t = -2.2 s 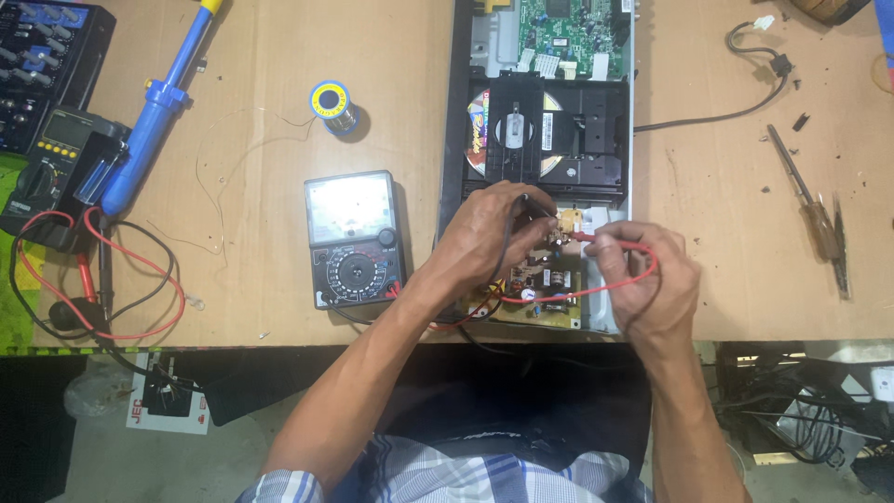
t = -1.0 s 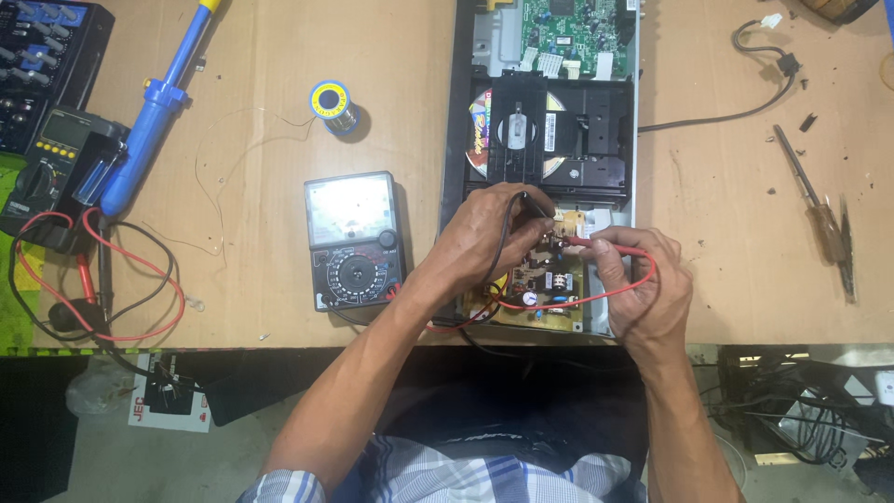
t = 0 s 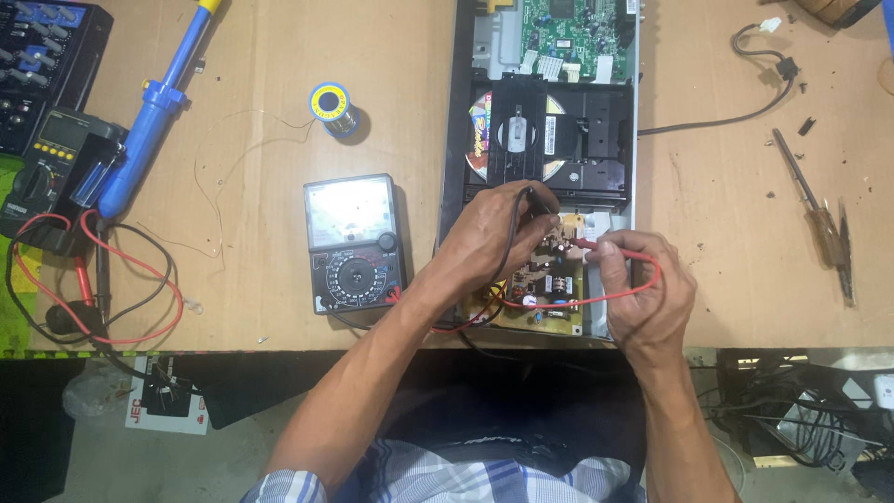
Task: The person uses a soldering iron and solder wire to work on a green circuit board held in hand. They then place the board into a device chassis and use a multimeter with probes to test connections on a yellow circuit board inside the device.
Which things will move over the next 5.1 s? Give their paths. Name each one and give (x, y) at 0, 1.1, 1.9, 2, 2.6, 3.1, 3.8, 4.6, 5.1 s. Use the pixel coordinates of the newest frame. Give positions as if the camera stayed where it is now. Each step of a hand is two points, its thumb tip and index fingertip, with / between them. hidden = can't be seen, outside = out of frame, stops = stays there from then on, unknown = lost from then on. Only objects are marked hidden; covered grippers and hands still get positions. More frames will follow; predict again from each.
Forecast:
black multimeter probe: (541, 204) (542, 207) (541, 209) (541, 208) (542, 211) (542, 209) (542, 209) (525, 206) (522, 203)
right hand: (606, 242)/(601, 245) (600, 242)/(600, 244) (598, 240)/(597, 239) (598, 239)/(597, 239) (596, 237)/(595, 237) (595, 238)/(596, 238) (587, 243)/(590, 237) (585, 251)/(585, 247) (575, 258)/(578, 253)

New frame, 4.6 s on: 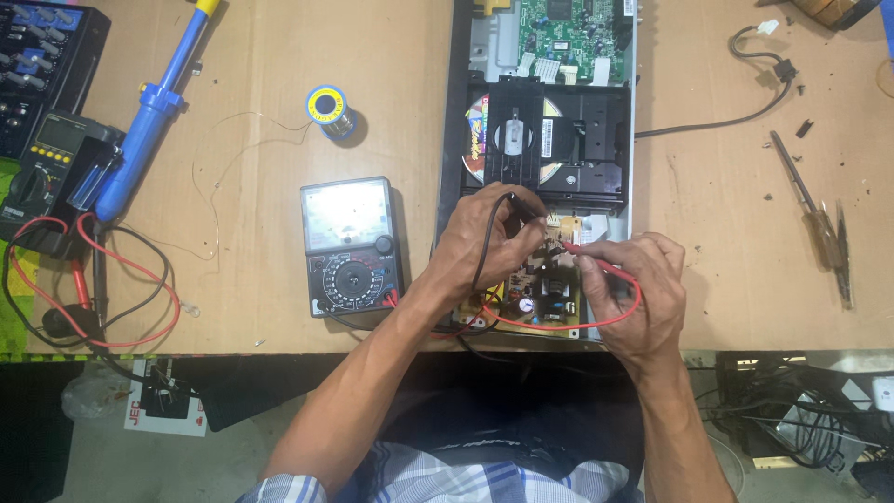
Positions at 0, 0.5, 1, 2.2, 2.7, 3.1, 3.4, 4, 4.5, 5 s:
red multimeter probe: (587, 257) (582, 261) (550, 270) (548, 235) (553, 231) (546, 230) (546, 230) (552, 237) (557, 266) (556, 269)
black multimeter probe: (521, 210) (518, 207) (496, 220) (500, 212) (499, 210) (500, 208) (499, 207) (491, 205) (489, 208) (473, 234)
left hand: (549, 219)/(546, 213) (543, 214)/(542, 210) (518, 225)/(520, 222) (522, 219)/(517, 220) (521, 217)/(517, 219) (520, 217)/(516, 220) (519, 217)/(516, 221) (515, 215)/(516, 212) (510, 216)/(513, 212) (500, 229)/(508, 224)
right hand: (581, 255)/(581, 251) (571, 262)/(573, 256) (545, 280)/(544, 270) (525, 238)/(538, 234) (530, 229)/(537, 233) (524, 233)/(536, 233) (523, 232)/(534, 233) (543, 236)/(547, 234) (542, 266)/(545, 257) (543, 272)/(545, 261)

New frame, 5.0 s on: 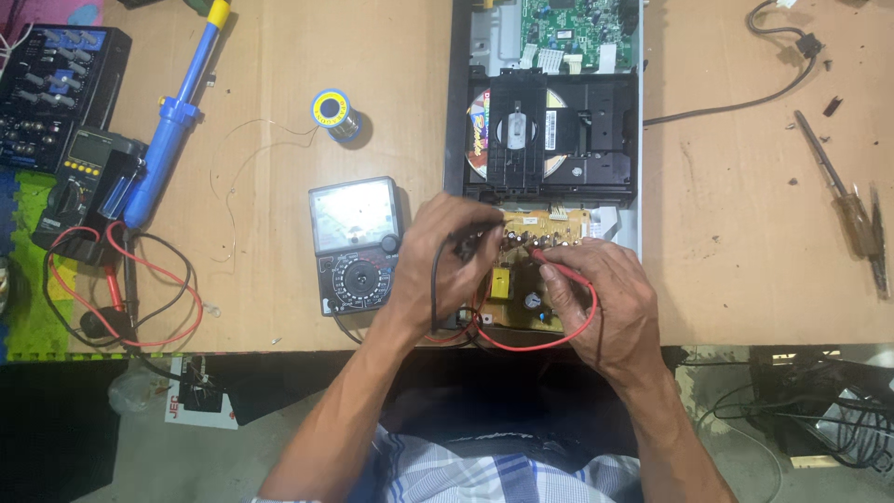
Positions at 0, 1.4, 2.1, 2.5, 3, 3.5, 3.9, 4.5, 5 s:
red multimeter probe: (557, 265) (541, 270) (540, 267) stops
black multimeter probe: (471, 233) (476, 285) stops
left hand: (497, 227)/(506, 222) (500, 273)/(502, 262) stops

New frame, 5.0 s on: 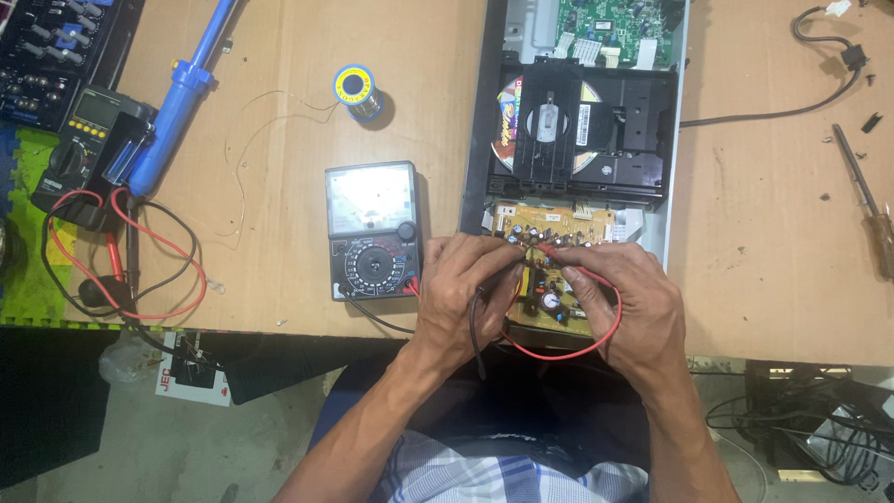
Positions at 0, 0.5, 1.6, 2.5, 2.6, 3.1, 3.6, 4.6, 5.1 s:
red multimeter probe: (566, 260) (564, 261) (562, 261) (576, 264) (573, 267) (558, 269) (565, 259) (630, 274) (637, 283)
black multimeter probe: (494, 277) (496, 277) (494, 279) (481, 286) (487, 289) (475, 290) (492, 267) (481, 283) (482, 292)
left hand: (521, 266)/(526, 254) (521, 265)/(526, 254) (519, 265)/(525, 254) (507, 269)/(511, 255) (512, 274)/(514, 260) (497, 270)/(498, 256) (513, 258)/(516, 250) (509, 269)/(507, 259) (514, 273)/(510, 261)
right hand: (568, 266)/(556, 255) (568, 264)/(558, 255) (564, 266)/(557, 256) (577, 266)/(569, 255) (572, 273)/(562, 263) (547, 274)/(542, 264) (562, 258)/(563, 251) (632, 289)/(642, 277) (642, 292)/(632, 278)

